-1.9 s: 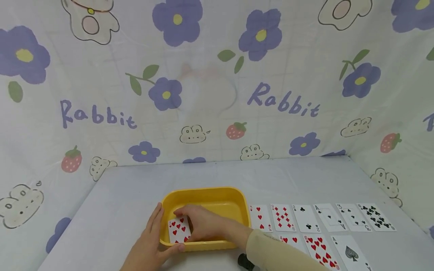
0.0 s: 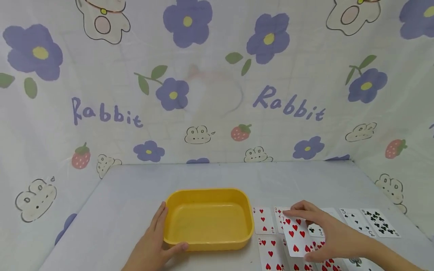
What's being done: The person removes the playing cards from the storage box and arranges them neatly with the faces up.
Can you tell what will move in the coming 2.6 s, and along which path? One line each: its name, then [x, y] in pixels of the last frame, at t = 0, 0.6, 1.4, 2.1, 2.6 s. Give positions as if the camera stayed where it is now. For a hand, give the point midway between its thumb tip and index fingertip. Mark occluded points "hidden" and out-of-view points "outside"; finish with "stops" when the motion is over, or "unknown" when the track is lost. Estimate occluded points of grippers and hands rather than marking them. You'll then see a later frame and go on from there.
seven of hearts playing card: [296, 235] [347, 236] [381, 255] [379, 257] [377, 258]
right hand: [286, 222] [334, 224] [364, 239] [362, 242] [340, 232]

